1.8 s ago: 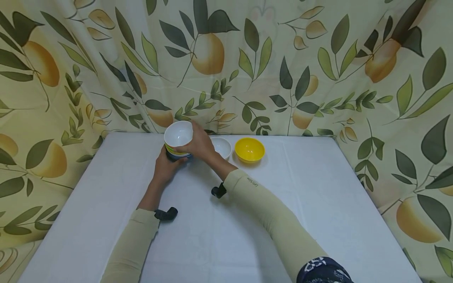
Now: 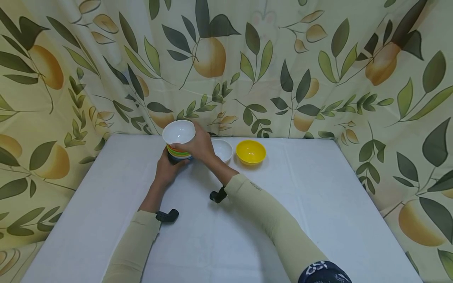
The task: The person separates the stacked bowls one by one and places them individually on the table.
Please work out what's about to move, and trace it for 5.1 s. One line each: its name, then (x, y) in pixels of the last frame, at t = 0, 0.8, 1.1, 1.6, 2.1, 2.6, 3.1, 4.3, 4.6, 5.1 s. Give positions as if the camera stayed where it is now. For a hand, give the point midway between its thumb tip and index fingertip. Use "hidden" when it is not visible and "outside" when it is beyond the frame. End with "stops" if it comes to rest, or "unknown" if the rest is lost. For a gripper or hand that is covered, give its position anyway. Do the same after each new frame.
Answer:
white plastic bowl: (179, 134) (186, 132) (190, 132) (198, 134) (206, 136) (215, 138) (223, 138) (244, 138) (251, 139) (260, 141)
right hand: (188, 133) (195, 131) (200, 132) (208, 133) (217, 135) (225, 137) (232, 137) (255, 137) (259, 139) (270, 140)

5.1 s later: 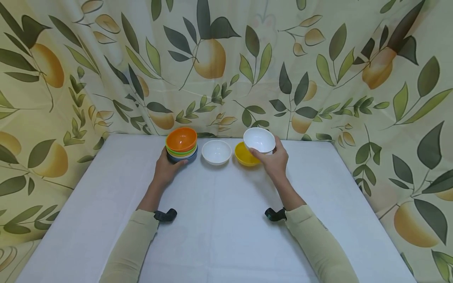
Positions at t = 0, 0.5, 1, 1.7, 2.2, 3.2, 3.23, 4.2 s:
white plastic bowl: (259, 141) (268, 143) (275, 144) (281, 147) (282, 150) (281, 154) stops
right hand: (268, 141) (276, 142) (283, 143) (289, 147) (290, 149) (291, 155) stops

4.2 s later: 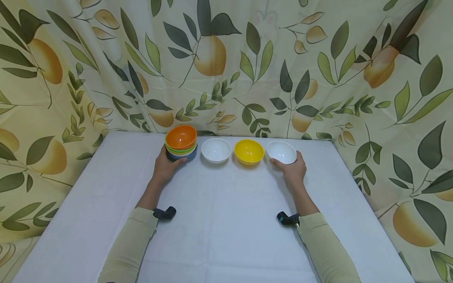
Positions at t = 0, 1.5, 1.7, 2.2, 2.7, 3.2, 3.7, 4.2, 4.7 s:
right hand: (291, 154) (296, 152) (296, 150) (287, 140) (269, 135) (245, 131) (230, 132) (216, 132) (208, 131)

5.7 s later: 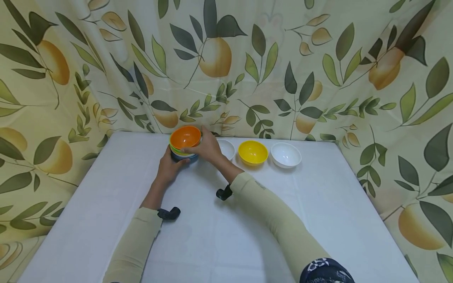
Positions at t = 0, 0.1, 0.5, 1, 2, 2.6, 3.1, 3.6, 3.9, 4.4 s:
orange plastic bowl: (185, 138) (185, 138) (185, 138) (186, 139) (187, 136) (191, 141) (194, 149) (196, 158) (196, 162) (197, 168)
right hand: (199, 137) (197, 138) (195, 138) (195, 137) (197, 134) (204, 139) (206, 148) (208, 157) (209, 161) (211, 166)

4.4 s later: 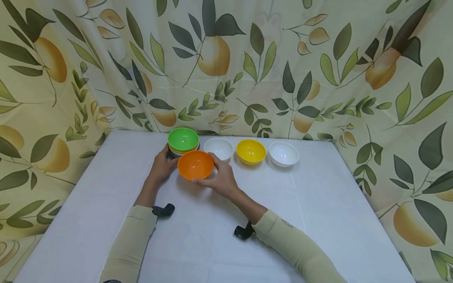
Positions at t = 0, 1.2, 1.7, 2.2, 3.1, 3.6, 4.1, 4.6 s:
right hand: (209, 165) (209, 173) (209, 172) (209, 172) (210, 172) (212, 171) (211, 163) (206, 150)

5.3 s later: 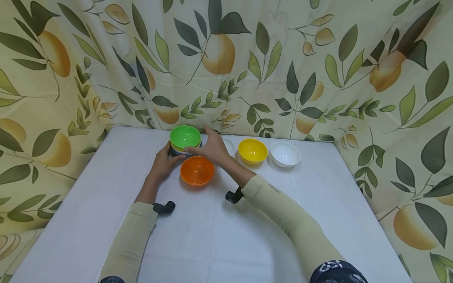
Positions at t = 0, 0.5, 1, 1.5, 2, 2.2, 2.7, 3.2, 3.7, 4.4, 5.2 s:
green plastic bowl: (185, 138) (185, 137) (184, 138) (184, 137) (184, 137) (184, 137) (186, 134) (187, 132) (190, 134) (199, 140) (213, 148)
right hand: (203, 136) (198, 132) (192, 137) (192, 140) (193, 141) (193, 140) (195, 136) (198, 133) (201, 135) (210, 140) (223, 149)

